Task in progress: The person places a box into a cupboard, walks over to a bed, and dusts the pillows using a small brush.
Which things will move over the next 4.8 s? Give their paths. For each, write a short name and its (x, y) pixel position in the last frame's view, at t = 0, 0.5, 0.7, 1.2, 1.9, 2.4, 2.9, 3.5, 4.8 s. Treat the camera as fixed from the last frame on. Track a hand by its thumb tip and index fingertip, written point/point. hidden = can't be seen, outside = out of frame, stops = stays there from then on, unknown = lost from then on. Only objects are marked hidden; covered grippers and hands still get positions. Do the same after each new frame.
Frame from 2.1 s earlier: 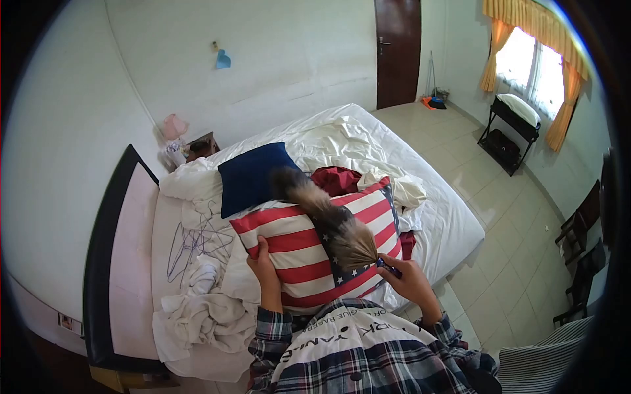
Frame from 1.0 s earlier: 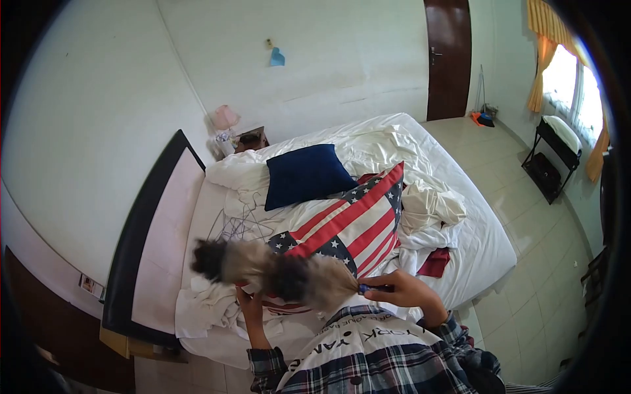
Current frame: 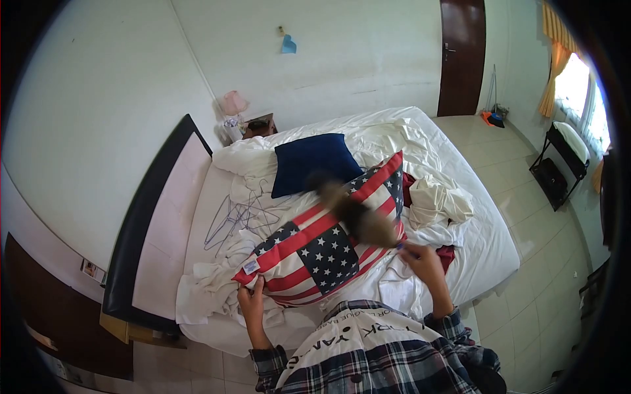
American flag pillow: (323, 239) (322, 238) (330, 232) (331, 236) (331, 218) (346, 178) (325, 203) (308, 227) (287, 262)
feather duster: (355, 215) (401, 204) (437, 205) (417, 240) (438, 238) (350, 194) (427, 173) (362, 215) (387, 215)
left hand: (261, 278)/(257, 275) (253, 274)/(238, 266) (236, 268)/(230, 262) (368, 205)/(351, 193) (281, 206)/(276, 208) (288, 219)/(288, 214) (274, 239)/(272, 231) (259, 259)/(220, 258) (206, 295)/(196, 296)
right hand: (401, 252)/(402, 242) (427, 256)/(432, 249) (445, 254)/(450, 248) (433, 280)/(435, 277) (450, 271)/(454, 266) (430, 280)/(434, 254) (445, 263)/(452, 249) (397, 282)/(397, 268) (398, 249)/(400, 246)

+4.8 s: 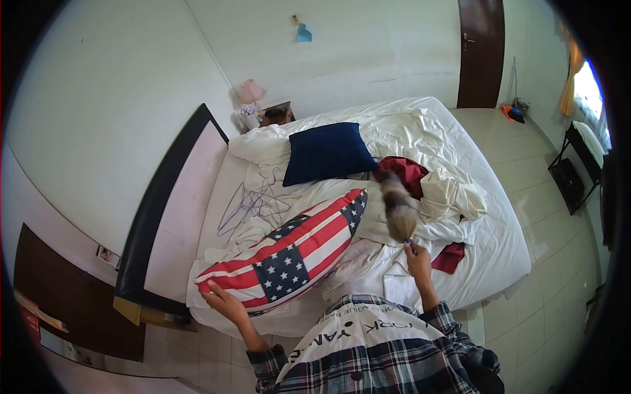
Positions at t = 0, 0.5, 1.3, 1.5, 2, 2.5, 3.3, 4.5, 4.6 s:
American flag pillow: (288, 253) (272, 270) (273, 266) (271, 250) (365, 216) (369, 220) (368, 227) stops
feather duster: (397, 208) (348, 250) (361, 216) (381, 219) (474, 184) (307, 290) (324, 269) (325, 260) (373, 216)
left hand: (209, 282)/(200, 283) (229, 296)/(206, 317) (209, 294)/(196, 288) (234, 291)/(203, 276) (304, 276)/(295, 267) (303, 293)/(302, 286) (289, 291)/(293, 288) (299, 296)/(300, 297) (297, 297)/(298, 296)
right hand: (407, 245)/(410, 241) (367, 267)/(368, 266) (379, 260)/(377, 261) (376, 256)/(376, 256) (451, 233)/(460, 229) (361, 299)/(357, 289) (371, 298)/(373, 295) (377, 278)/(380, 275) (406, 254)/(411, 259)

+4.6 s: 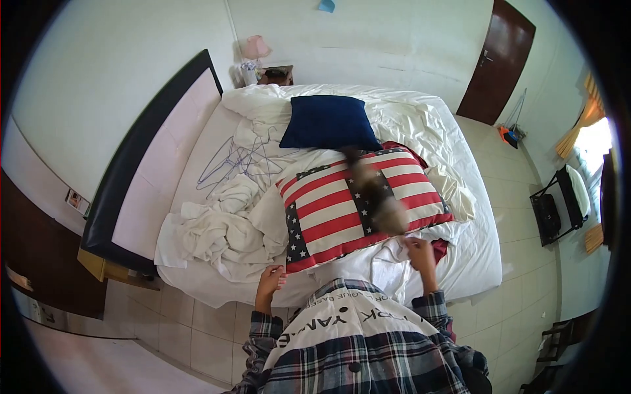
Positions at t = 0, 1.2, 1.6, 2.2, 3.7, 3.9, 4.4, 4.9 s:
American flag pillow: (361, 204) (361, 204) (361, 204) (359, 212) (355, 189) (370, 187) stops
feather duster: (377, 195) (290, 275) (299, 235) (406, 173) (445, 210) (459, 198) (373, 179) (502, 165)
left hand: (282, 267)/(281, 267) (298, 271)/(296, 273) (300, 272)/(298, 277) (300, 274)/(298, 279) (314, 187)/(311, 180) (322, 186)/(318, 174) (312, 204)/(306, 192) (302, 207)/(292, 196)
right hand: (405, 240)/(406, 246) (334, 267)/(341, 263) (341, 247)/(348, 249) (417, 209)/(414, 225) (441, 252)/(432, 260) (443, 245)/(435, 247) (421, 231)/(419, 228) (471, 227)/(470, 222)

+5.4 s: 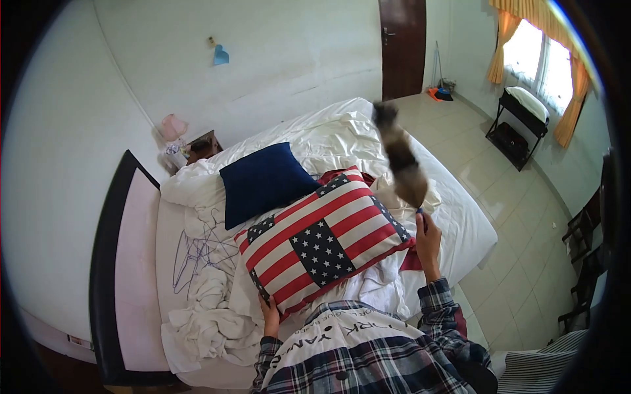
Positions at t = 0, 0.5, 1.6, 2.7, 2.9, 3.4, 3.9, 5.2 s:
American flag pillow: (320, 239) (305, 251) (292, 257) (334, 240) (328, 244) (318, 249) (316, 247) (317, 253)
feather duster: (401, 158) (365, 198) (267, 279) (268, 234) (261, 255) (408, 189) (302, 247) (378, 134)
left hand: (271, 293)/(260, 289) (275, 303)/(273, 301) (258, 322)/(258, 318) (270, 272)/(266, 261) (259, 275)/(258, 268) (268, 287)/(266, 278) (268, 292)/(263, 283) (247, 301)/(245, 289)
right hand: (421, 215)/(420, 214) (377, 229)/(382, 234) (308, 262)/(323, 262) (341, 274)/(340, 271) (346, 275)/(345, 273) (418, 241)/(418, 245) (372, 268)/(372, 269) (402, 202)/(411, 197)

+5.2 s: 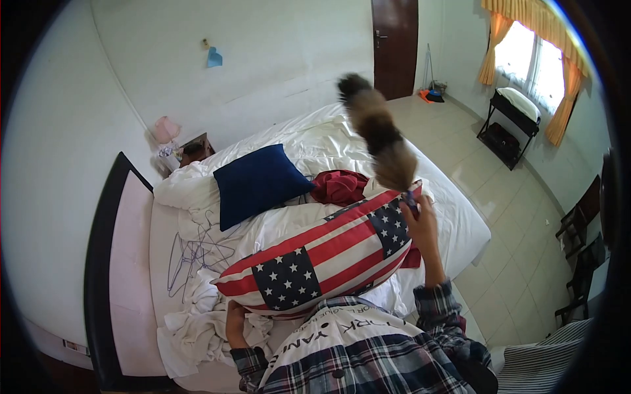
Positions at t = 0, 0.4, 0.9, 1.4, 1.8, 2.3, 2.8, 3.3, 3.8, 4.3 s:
American flag pillow: (320, 256) (334, 262) (341, 259) (339, 258) (340, 260) (339, 261) (339, 262) (324, 257) (311, 254) (307, 237)
feather duster: (380, 136) (373, 158) (381, 161) (379, 161) (379, 166) (378, 166) (374, 161) (406, 201) (353, 223) (353, 212)
left hand: (248, 307)/(246, 294) (250, 272)/(241, 263) (352, 251)/(348, 246) (329, 234)/(330, 238) (358, 237)/(359, 222) (357, 235)/(355, 235) (243, 275)/(231, 260) (240, 265)/(231, 261) (224, 257)/(219, 267) (274, 285)/(253, 276)
right hand: (404, 203)/(413, 198) (388, 214)/(390, 215) (394, 218)/(394, 219) (392, 220)/(394, 222) (392, 224)/(395, 226) (393, 226)/(395, 228) (395, 232)/(400, 224) (424, 252)/(424, 254) (385, 282)/(384, 280) (381, 251)/(384, 251)

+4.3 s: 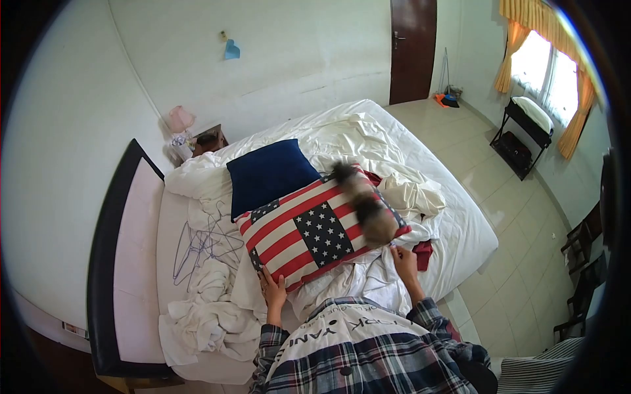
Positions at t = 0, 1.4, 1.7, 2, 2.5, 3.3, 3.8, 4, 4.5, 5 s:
American flag pillow: (318, 230) (317, 232) (321, 226) (321, 226) (324, 224) (315, 246) (315, 246) (315, 246) (315, 246) (320, 235)
feather duster: (366, 207) (386, 208) (278, 277) (369, 218) (274, 271) (268, 296) (260, 280) (282, 332) (308, 316) (333, 298)
left hand: (282, 276)/(261, 266) (270, 285)/(273, 288) (264, 277)/(274, 278) (257, 268)/(271, 268) (265, 272)/(270, 271) (269, 306)/(269, 304) (248, 325)/(252, 323) (236, 330)/(239, 328) (242, 311)/(244, 309) (264, 292)/(274, 292)
right hand: (391, 247)/(394, 248) (394, 259)/(395, 260) (342, 292)/(342, 286) (391, 268)/(393, 269) (339, 293)/(339, 289) (316, 297)/(325, 295) (286, 275)/(301, 272) (310, 301)/(319, 295) (364, 294)/(365, 290) (396, 293)/(395, 290)

